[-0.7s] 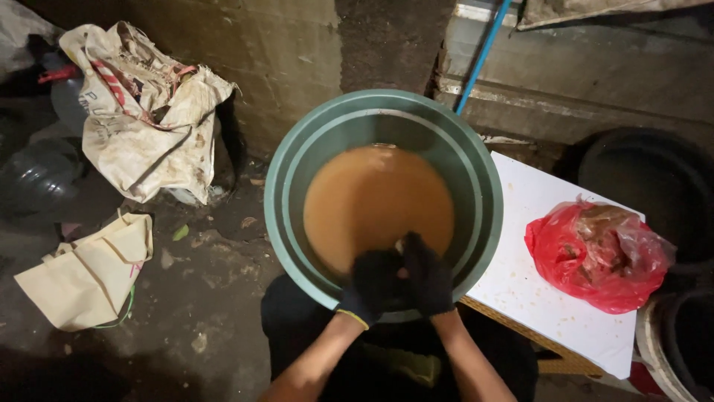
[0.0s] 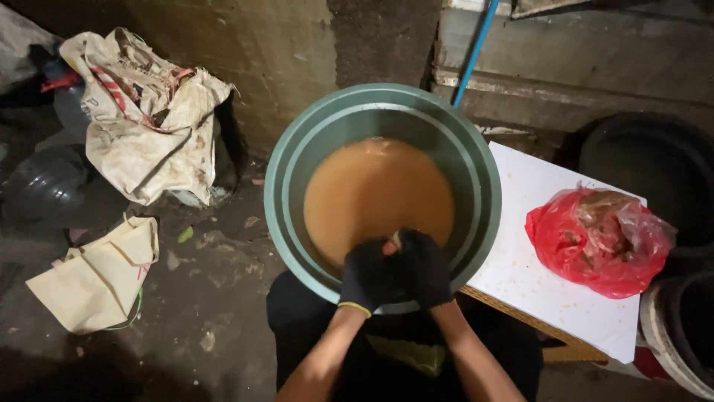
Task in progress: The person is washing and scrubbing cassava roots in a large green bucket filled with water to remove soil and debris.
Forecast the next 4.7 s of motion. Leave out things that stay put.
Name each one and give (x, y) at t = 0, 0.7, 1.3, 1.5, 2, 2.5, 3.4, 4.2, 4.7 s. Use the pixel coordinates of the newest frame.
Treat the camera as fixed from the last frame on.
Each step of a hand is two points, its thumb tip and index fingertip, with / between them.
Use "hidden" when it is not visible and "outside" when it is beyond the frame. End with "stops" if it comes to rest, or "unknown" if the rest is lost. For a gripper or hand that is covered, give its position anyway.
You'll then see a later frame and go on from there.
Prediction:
reddish-brown cassava root: (389, 250) (402, 263) (404, 259) (394, 252) (402, 259) (411, 263) (368, 238) (362, 233) (363, 234)
left hand: (400, 246)/(395, 258) (410, 269)/(411, 264) (399, 253)/(395, 253) (399, 250)/(400, 255) (402, 257)/(397, 259) (401, 261)/(400, 252) (360, 221)/(365, 236) (359, 230)/(360, 235) (357, 227)/(358, 236)
right hand: (400, 250)/(406, 246) (400, 264)/(400, 233) (404, 255)/(402, 228) (395, 250)/(398, 234) (397, 253)/(402, 243) (400, 251)/(408, 217) (378, 250)/(388, 224) (400, 257)/(406, 236) (383, 246)/(388, 236)

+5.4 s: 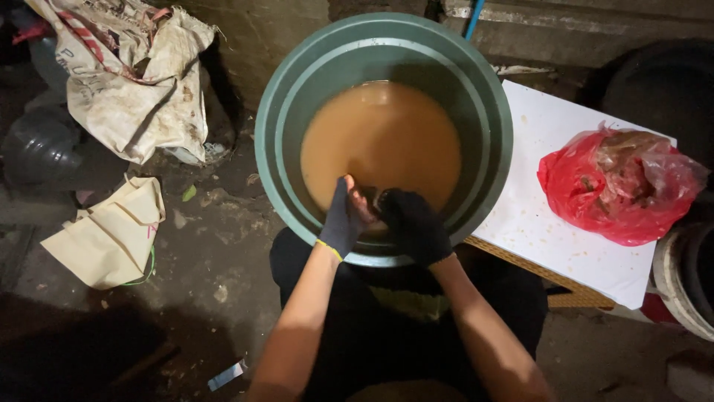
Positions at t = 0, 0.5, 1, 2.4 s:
reddish-brown cassava root: (360, 203) (368, 203) (385, 209) (383, 210)
small pale scrubber: (379, 200) (396, 189) (399, 185) hidden
left hand: (349, 176)/(356, 186) (358, 184)/(370, 184) (388, 206)/(376, 207) (383, 211)/(381, 206)
right hand: (381, 206)/(391, 201) (380, 206)/(394, 205) (379, 207)/(398, 210) (378, 228)/(384, 199)

